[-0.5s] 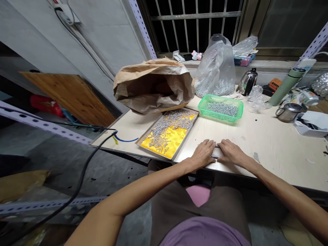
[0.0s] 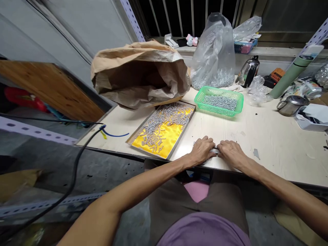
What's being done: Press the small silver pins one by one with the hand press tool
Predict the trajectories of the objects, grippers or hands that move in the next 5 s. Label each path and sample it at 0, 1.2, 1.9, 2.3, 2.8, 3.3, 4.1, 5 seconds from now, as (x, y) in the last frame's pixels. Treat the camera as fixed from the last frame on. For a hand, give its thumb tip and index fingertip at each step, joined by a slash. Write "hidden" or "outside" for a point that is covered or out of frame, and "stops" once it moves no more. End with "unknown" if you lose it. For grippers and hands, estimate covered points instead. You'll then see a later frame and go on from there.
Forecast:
silver hand press pliers: (215, 150) (206, 147) (206, 149) (204, 148) (204, 146) (204, 147) (205, 149) (213, 149)
small silver pin: hidden hidden hidden (191, 151) (196, 152) (194, 158) (194, 158) hidden
left hand: (215, 154)/(212, 150) (217, 188)/(217, 182) (161, 138)/(165, 140) (189, 151)/(190, 154) (196, 153)/(193, 158) (195, 156)/(190, 161) (197, 156)/(191, 161) (210, 158)/(210, 143)
right hand: (219, 152)/(220, 151) (194, 152)/(195, 154) (220, 103)/(221, 99) (211, 155)/(207, 154) (213, 153)/(210, 154) (211, 154)/(210, 153) (212, 157)/(210, 140) (219, 159)/(219, 147)

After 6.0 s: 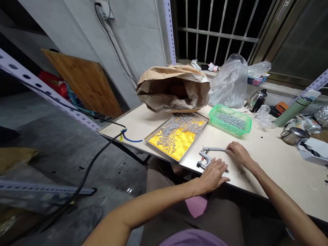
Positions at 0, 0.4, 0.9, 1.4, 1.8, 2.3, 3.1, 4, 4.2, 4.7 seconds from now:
silver hand press pliers: (211, 157) (210, 158) (212, 158) (212, 157) (210, 157) (210, 158) (209, 160) (209, 160) (209, 161) (216, 162)
small silver pin: hidden hidden hidden hidden (203, 159) (203, 160) (201, 166) (200, 165) (200, 166) hidden
left hand: (229, 179)/(229, 168) (230, 184)/(229, 172) (193, 145)/(195, 145) (180, 136)/(180, 139) (204, 158)/(202, 161) (206, 162)/(197, 163) (206, 167)/(197, 167) (206, 166)/(197, 168) (205, 165)/(197, 168) (215, 168)/(219, 159)
right hand: (228, 148)/(227, 148) (204, 158)/(202, 160) (232, 109)/(233, 107) (218, 162)/(216, 162) (219, 165)/(218, 166) (219, 165)/(218, 166) (218, 171)/(217, 147) (217, 168)/(219, 154) (217, 168)/(220, 156) (218, 168)/(221, 161)

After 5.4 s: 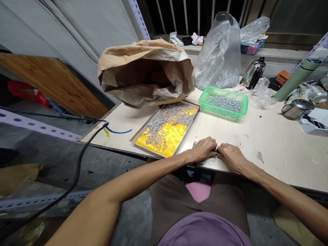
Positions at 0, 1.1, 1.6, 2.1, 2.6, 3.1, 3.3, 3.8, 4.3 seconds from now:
silver hand press pliers: (215, 152) (202, 151) (200, 153) (202, 150) (214, 149) (216, 148) (213, 148) (213, 149) (211, 150)
left hand: (216, 155)/(212, 152) (225, 171)/(223, 161) (225, 176)/(224, 165) (192, 156)/(192, 159) (204, 138)/(202, 141) (177, 115)/(178, 118) (162, 133)/(164, 136) (165, 144)/(164, 146) (166, 139)/(167, 143)
right hand: (218, 155)/(219, 156) (194, 155)/(195, 157) (196, 141)/(190, 142) (211, 154)/(209, 154) (223, 152)/(220, 153) (223, 152)/(220, 152) (222, 153)/(218, 152) (221, 154)/(220, 152) (169, 135)/(173, 135)

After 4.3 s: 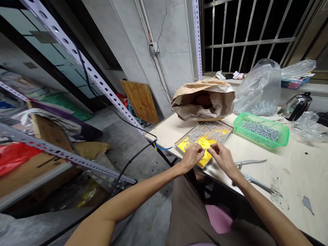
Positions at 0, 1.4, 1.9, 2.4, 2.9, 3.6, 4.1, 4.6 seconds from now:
small silver pin: (206, 150) (227, 169) (230, 172) (233, 175) (235, 178) (232, 180) (233, 181) hidden
left hand: (202, 151)/(202, 154) (231, 170)/(226, 168) (227, 173)/(228, 175) (224, 173)/(227, 176) (236, 176)/(233, 179) (233, 180)/(230, 181) (234, 181)/(230, 182) (240, 179)/(239, 172)
right hand: (209, 147)/(210, 149) (248, 172)/(243, 169) (256, 183)/(252, 181) (256, 183)/(252, 182) (256, 183)/(252, 183) (251, 184)/(249, 182) (251, 189)/(248, 163) (252, 187)/(249, 174)

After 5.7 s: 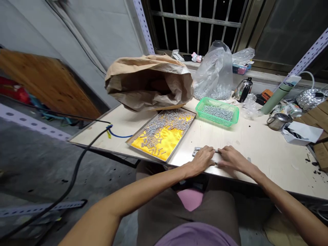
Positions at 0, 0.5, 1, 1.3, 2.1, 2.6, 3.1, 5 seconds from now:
silver hand press pliers: (214, 156) (203, 158) (203, 157) (203, 157) (204, 157) (203, 157) (203, 157) (211, 165)
small silver pin: hidden hidden (196, 139) (229, 100) hidden hidden hidden hidden
left hand: (215, 162)/(215, 156) (227, 185)/(224, 170) (167, 151)/(166, 156) (165, 151)/(164, 156) (196, 160)/(195, 162) (195, 162)/(190, 165) (194, 162)/(189, 165) (212, 165)/(212, 167)
right hand: (218, 161)/(218, 155) (204, 152)/(200, 151) (198, 140)/(195, 140) (229, 104)/(227, 100) (212, 163)/(210, 164) (212, 164)/(211, 166) (212, 165)/(213, 146) (214, 172)/(217, 170)

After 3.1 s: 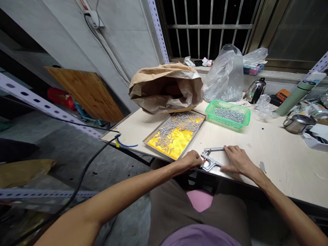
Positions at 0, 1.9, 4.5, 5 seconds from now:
silver hand press pliers: (213, 159) (221, 167) hidden hidden
left hand: (203, 163)/(198, 166) (221, 167)/(221, 169) unknown
right hand: (221, 167)/(222, 148) (224, 174)/(227, 173) unknown

